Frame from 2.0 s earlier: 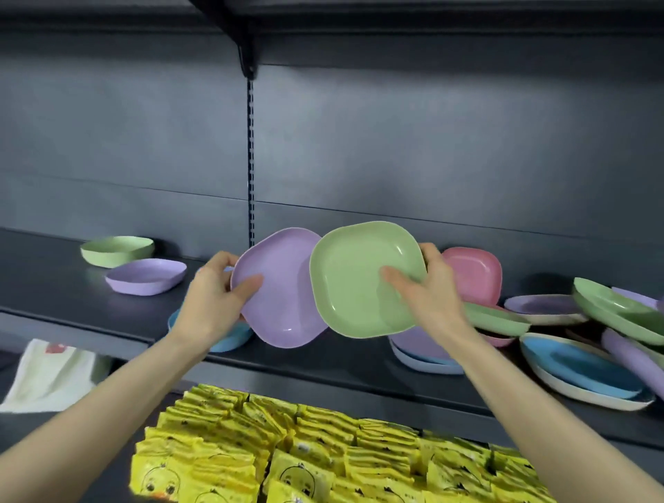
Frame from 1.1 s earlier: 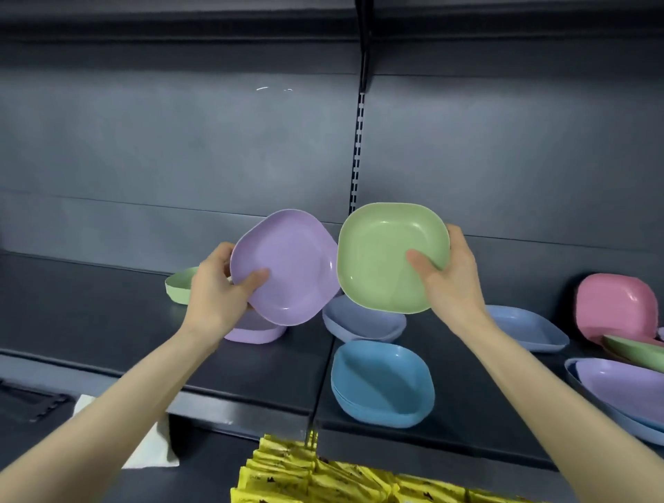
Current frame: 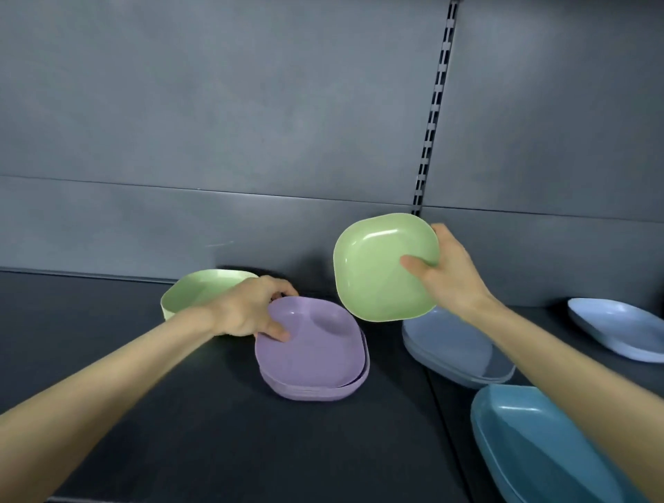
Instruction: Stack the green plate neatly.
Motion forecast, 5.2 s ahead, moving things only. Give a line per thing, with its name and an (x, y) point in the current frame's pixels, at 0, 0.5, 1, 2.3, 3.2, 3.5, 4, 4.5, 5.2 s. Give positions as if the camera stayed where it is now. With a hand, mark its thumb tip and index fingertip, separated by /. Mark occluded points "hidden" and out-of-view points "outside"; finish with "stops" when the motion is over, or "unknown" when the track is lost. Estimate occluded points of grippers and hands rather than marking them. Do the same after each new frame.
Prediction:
green square plate: (386, 267) (345, 257) (220, 271) (216, 295) stops
left hand: (289, 339)/(300, 309) (305, 297)/(300, 259) (197, 267)/(189, 233) (198, 268)/(204, 241) (628, 422)/(629, 331) outside outside outside outside
right hand: (404, 253)/(413, 231) (361, 242)/(369, 221) (248, 273)/(253, 258) (239, 275)/(255, 251) outside outside outside outside outside

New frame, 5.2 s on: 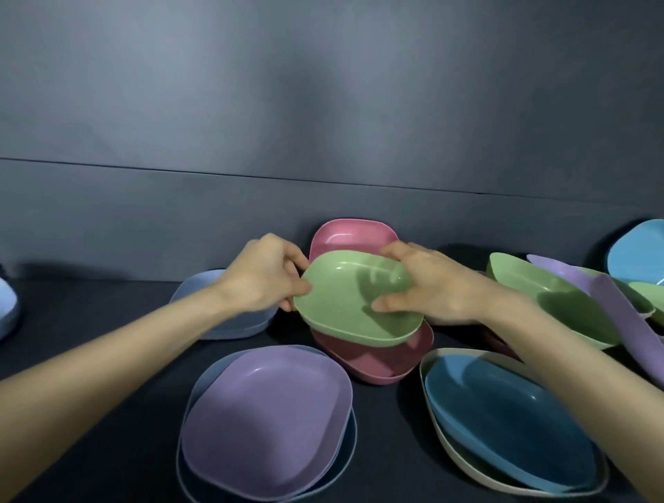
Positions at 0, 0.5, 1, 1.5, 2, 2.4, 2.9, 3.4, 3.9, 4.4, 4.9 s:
green square plate: (358, 298) (291, 282) (280, 274) (218, 254) outside outside outside outside outside (72, 311) (82, 328)
periwinkle blue square plate: (226, 309) (226, 309) (227, 304) (129, 259) outside outside outside outside outside stops
left hand: (306, 286)/(312, 278) (228, 264)/(219, 275) (213, 317)/(184, 298) (94, 261)/(78, 264) outside outside outside outside outside (69, 311)/(85, 268) (73, 331)/(91, 286)
right hand: (368, 302)/(373, 243) (313, 272)/(324, 243) (305, 260)/(317, 230) (261, 234)/(290, 206) outside/(12, 324) outside outside outside/(16, 227) (16, 252)/(54, 232) (129, 298)/(146, 280) (127, 325)/(150, 291)

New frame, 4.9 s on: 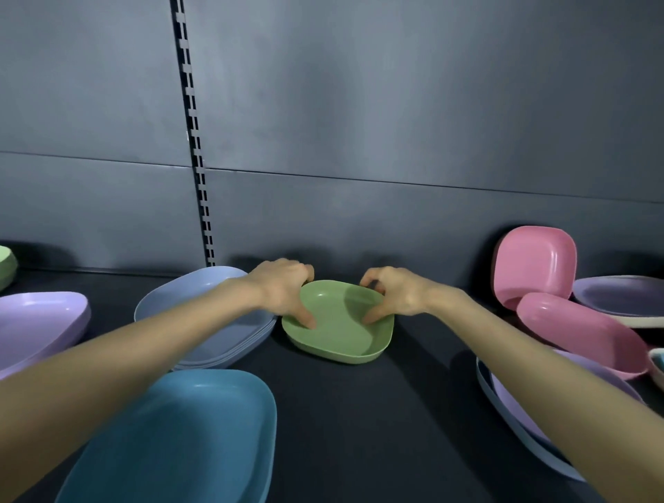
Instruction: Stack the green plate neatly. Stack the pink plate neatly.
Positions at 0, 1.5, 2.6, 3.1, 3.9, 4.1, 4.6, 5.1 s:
green square plate: (337, 320) (350, 311) stops
pink square plate: (534, 264) (534, 264) (525, 266) (524, 239) (535, 272) (501, 310) (207, 355) (295, 401)
pink square plate: (583, 331) (583, 331) (565, 341) (583, 313) (661, 308) (650, 334) (411, 329) (453, 365)
left hand: (318, 323)/(310, 284) (550, 283)/(539, 235) (517, 263)/(505, 232) (513, 245)/(493, 217) (516, 270)/(505, 238) (474, 303)/(450, 271) (188, 339)/(131, 294) (277, 375)/(265, 305)
right hand: (358, 319)/(358, 289) (622, 318)/(606, 293) (569, 332)/(573, 315) (586, 273)/(598, 270) outside/(659, 275) (644, 288)/(640, 284) (425, 307)/(455, 265) (471, 350)/(531, 280)

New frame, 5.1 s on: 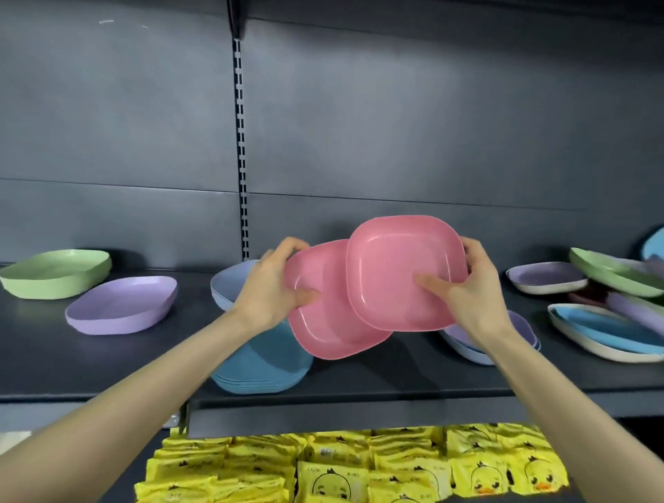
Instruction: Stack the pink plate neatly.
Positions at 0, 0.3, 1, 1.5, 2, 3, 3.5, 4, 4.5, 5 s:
pink square plate: (332, 300) (380, 332) (376, 342) (393, 362) (393, 362) hidden hidden hidden hidden hidden
pink square plate: (406, 273) (450, 296) (432, 292) (392, 306) (377, 329) (370, 335) stops
purple square plate: (498, 332) (498, 332) (498, 332) (498, 332) (498, 332) (498, 332) (498, 332) (489, 325) (504, 291) (511, 289)
bright blue square plate: (515, 352) (515, 352) (515, 352) (515, 352) (515, 352) (515, 352) (515, 352) (515, 352) (513, 332) (489, 297)
left hand: (319, 295)/(314, 256) (359, 323)/(364, 289) (361, 338)/(348, 300) (372, 315)/(362, 267) (357, 328)/(347, 291) (392, 297)/(383, 273) (462, 311)/(441, 290) (456, 318)/(440, 301) (457, 275)/(449, 278) (462, 282)/(436, 268)
right hand: (417, 274)/(442, 237) (462, 300)/(484, 255) (446, 294)/(462, 245) (404, 309)/(415, 269) (385, 334)/(397, 305) (432, 301)/(431, 274) (501, 317)/(497, 301) (503, 307)/(506, 305) (521, 270)/(523, 268) (509, 266)/(518, 266)

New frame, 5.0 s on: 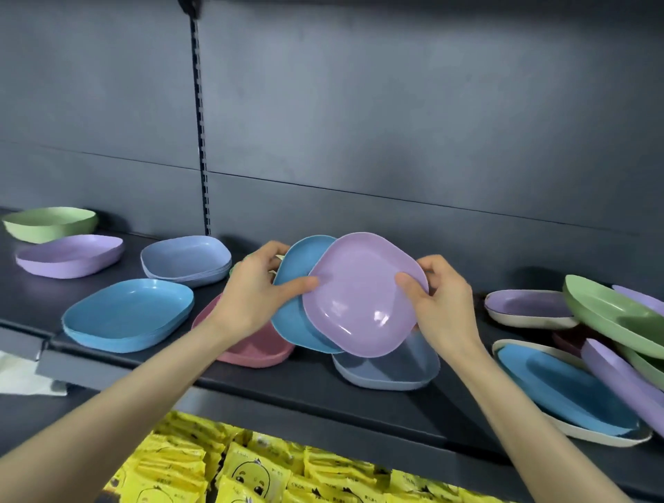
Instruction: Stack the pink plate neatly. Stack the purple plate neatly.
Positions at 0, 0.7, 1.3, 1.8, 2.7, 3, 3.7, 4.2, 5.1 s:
purple square plate: (365, 295) (133, 266) (166, 249) (140, 240) (56, 239) (69, 248) stops
bright blue square plate: (303, 295) (16, 264) (121, 298) (136, 317) stops
left hand: (321, 278)/(302, 259) (41, 248)/(27, 226) (118, 286)/(128, 251) (104, 279)/(109, 232) (48, 243)/(52, 219) (53, 254)/(59, 232) (57, 213)/(79, 195) (99, 210)/(130, 175) (418, 305)/(438, 269)
right hand: (401, 272)/(406, 272) (204, 248)/(209, 238) (221, 240)/(229, 227) (188, 228)/(191, 215) (97, 245)/(100, 229) (103, 251)/(110, 236) (99, 219)/(123, 205) (168, 222)/(196, 194) (503, 329)/(502, 311)

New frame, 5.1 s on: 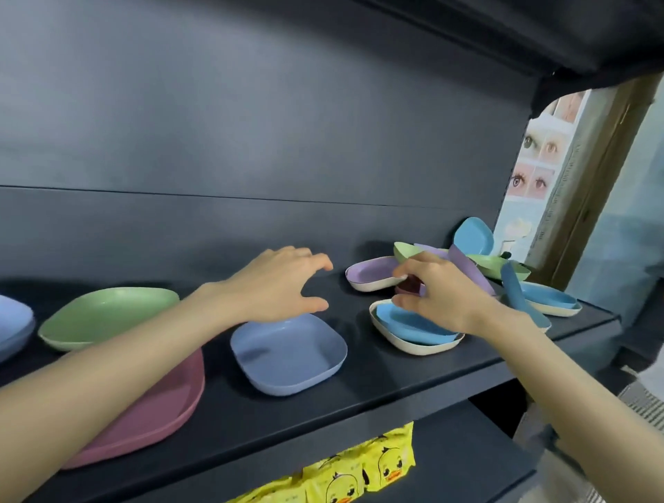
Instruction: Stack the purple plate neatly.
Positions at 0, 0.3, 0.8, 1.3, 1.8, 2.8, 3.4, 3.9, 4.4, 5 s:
purple square plate: hidden (462, 311) (462, 311) (467, 305) (455, 291) (465, 286) (449, 274) (334, 315) (11, 372) outside
bright blue square plate: (415, 325) (415, 325) (415, 325) (415, 325) (415, 325) (407, 322) (389, 285) (220, 382) outside outside
left hand: (332, 295)/(336, 259) (349, 295)/(348, 268) (426, 299)/(409, 283) (442, 286)/(427, 293) (420, 273)/(419, 279) (388, 319)/(372, 305) (380, 304)/(366, 286) (194, 410)/(128, 349) outside outside
right hand: (394, 293)/(389, 280) (399, 281)/(393, 271) (445, 283)/(437, 275) (457, 294)/(448, 285) (450, 290)/(439, 270) (470, 278)/(472, 255) (447, 268)/(457, 250) (331, 298)/(351, 254) (84, 340)/(122, 271) (10, 300)/(33, 246)

